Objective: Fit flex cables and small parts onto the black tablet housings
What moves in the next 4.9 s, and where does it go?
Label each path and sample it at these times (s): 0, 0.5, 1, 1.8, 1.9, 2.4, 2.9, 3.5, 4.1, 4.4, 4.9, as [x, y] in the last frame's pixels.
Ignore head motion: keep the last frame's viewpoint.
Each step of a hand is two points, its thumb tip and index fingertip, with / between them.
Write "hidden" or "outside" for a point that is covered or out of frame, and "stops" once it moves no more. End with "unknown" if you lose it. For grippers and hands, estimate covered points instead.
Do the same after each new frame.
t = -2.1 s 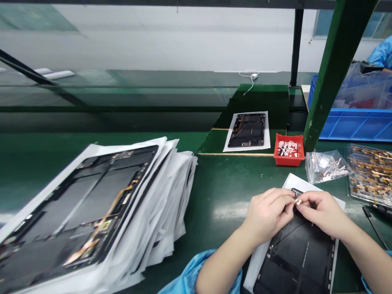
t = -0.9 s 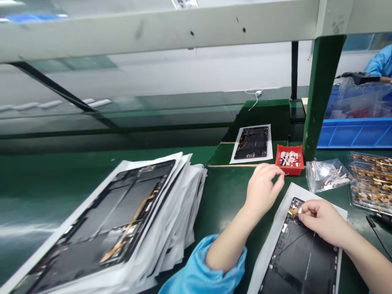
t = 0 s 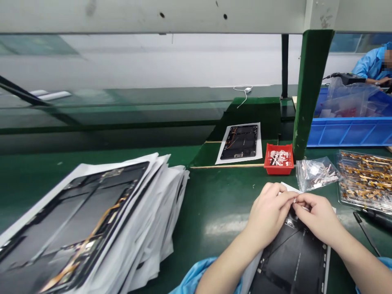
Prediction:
small orange flex cable: [295, 202] [294, 202] [295, 204] [293, 205] [293, 205] [293, 205] [293, 205] [290, 208] [297, 193] [298, 195] [293, 193]
left hand: [289, 200]/[298, 196] [291, 202]/[296, 201] [290, 204]/[294, 207] [289, 204]/[291, 210] [289, 204]/[291, 210] [289, 204]/[292, 208] [287, 204]/[291, 207] [272, 179]/[275, 180] [288, 171]/[287, 172] [300, 193]/[295, 185] [286, 182]/[284, 176]
right hand: [294, 205]/[293, 211] [294, 206]/[297, 217] [294, 209]/[297, 220] [294, 212]/[300, 223] [294, 212]/[300, 223] [294, 211]/[299, 221] [293, 205]/[299, 222] [292, 204]/[300, 221] [300, 191]/[302, 204] [299, 190]/[301, 204] [295, 204]/[294, 211]

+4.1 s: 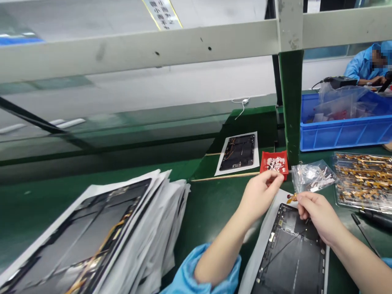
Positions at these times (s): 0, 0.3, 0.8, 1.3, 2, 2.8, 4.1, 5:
small orange flex cable: [292, 198] [294, 200] [288, 199] [293, 194] [287, 188] hidden [292, 202] [292, 202]
left hand: [283, 177]/[283, 178] [295, 199]/[291, 191] [281, 189]/[280, 182] [291, 200]/[293, 197] [280, 194]/[283, 188] [298, 209]/[304, 204] [242, 177]/[249, 174] [282, 195]/[286, 190]
right hand: [295, 196]/[298, 210] [293, 196]/[297, 210] [289, 210]/[290, 217] [291, 201]/[287, 205] [287, 213]/[277, 194] unknown

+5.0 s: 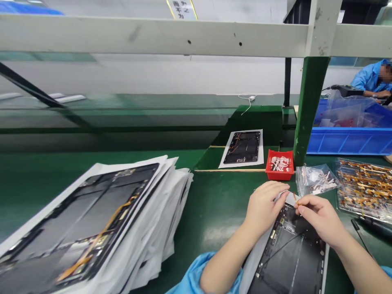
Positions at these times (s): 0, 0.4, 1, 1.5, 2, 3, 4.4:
left hand: [287, 193]/[291, 189] [286, 189]/[293, 193] [292, 205]/[294, 197] [293, 205]/[294, 206] [294, 205]/[296, 203] [290, 205]/[296, 203] [287, 211]/[293, 211]

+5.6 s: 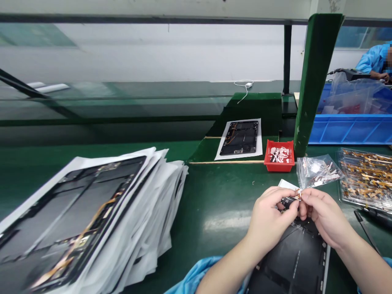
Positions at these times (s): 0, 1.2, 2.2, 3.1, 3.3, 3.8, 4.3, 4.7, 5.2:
small orange flex cable: [298, 196] [299, 197] [302, 203] [302, 204] [300, 199] [298, 197] [293, 199] [293, 199] [298, 193]
left hand: [293, 203]/[299, 197] [289, 202]/[295, 201] [295, 206]/[304, 210] [295, 208]/[304, 211] [293, 203]/[301, 206] [293, 201]/[296, 202] [288, 201]/[291, 205] [287, 203]/[289, 207] [280, 192]/[281, 196]
right hand: [300, 193]/[301, 206] [302, 196]/[298, 203] [297, 208]/[305, 214] [299, 210]/[304, 215] [297, 205]/[300, 210] [298, 202]/[297, 206] [298, 203]/[292, 207] [298, 205]/[292, 208] [300, 197]/[298, 204]

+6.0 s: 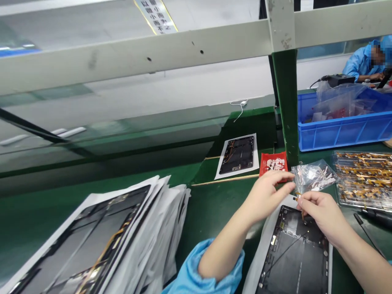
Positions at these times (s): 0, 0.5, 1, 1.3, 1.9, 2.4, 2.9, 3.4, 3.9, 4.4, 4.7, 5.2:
black tablet housing: [298, 260] [298, 260] [298, 260] [298, 260] [298, 260] [298, 260] [298, 260] [298, 260] [294, 281] [300, 281] [295, 282] [281, 265]
white protective sheet: [287, 201] [287, 201] [287, 201] [287, 201] [287, 201] [287, 201] [287, 201] [287, 201] [283, 197] [285, 197] [286, 196] [299, 197]
small orange flex cable: [299, 198] [297, 197] [297, 197] [298, 197] [298, 196] [295, 199] [299, 195] [290, 205] [280, 225] [287, 221] [288, 216] [287, 209]
left hand: [291, 183]/[294, 178] [292, 194]/[297, 195] [294, 199]/[299, 201] [293, 197]/[297, 202] [295, 198]/[296, 201] [284, 190]/[286, 195] [269, 169]/[273, 170] [270, 201]/[273, 203] [270, 271]/[267, 257] [267, 269]/[271, 264] [264, 260]/[272, 259] [262, 228]/[268, 234]
right hand: [297, 199]/[298, 208] [297, 201]/[297, 205] [297, 201]/[297, 203] [297, 201]/[296, 203] [298, 201]/[296, 202] [298, 203]/[297, 206] [299, 198]/[299, 199] [297, 210]/[294, 209] [287, 226]/[281, 230] [291, 220]/[288, 220] [292, 218]/[289, 218] [295, 213]/[293, 214]

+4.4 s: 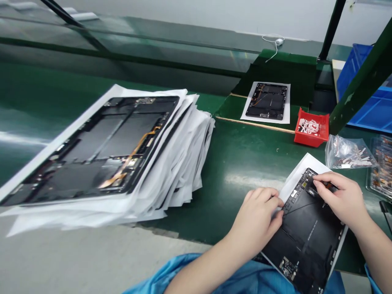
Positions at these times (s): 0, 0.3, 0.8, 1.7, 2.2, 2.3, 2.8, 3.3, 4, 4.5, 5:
black tablet housing: [308, 231] [304, 231] [295, 214] [289, 214] stops
white protective sheet: [309, 161] [311, 161] [328, 166] [331, 169] stops
small orange flex cable: [311, 183] [313, 178] [316, 172] [291, 182] [290, 183] stops
left hand: [279, 212]/[283, 210] [278, 204]/[285, 207] [281, 179]/[286, 186] [283, 182]/[287, 181] [284, 181]/[288, 181] [285, 180]/[288, 180] [286, 179]/[289, 181] [287, 179]/[289, 182] stops
right hand: [316, 183]/[312, 182] [318, 182]/[313, 181] [325, 178]/[321, 179] [299, 189]/[295, 186] [298, 191]/[294, 186] [298, 190]/[294, 186] [298, 189]/[293, 184] [296, 190]/[294, 185] [300, 193]/[293, 184] stops

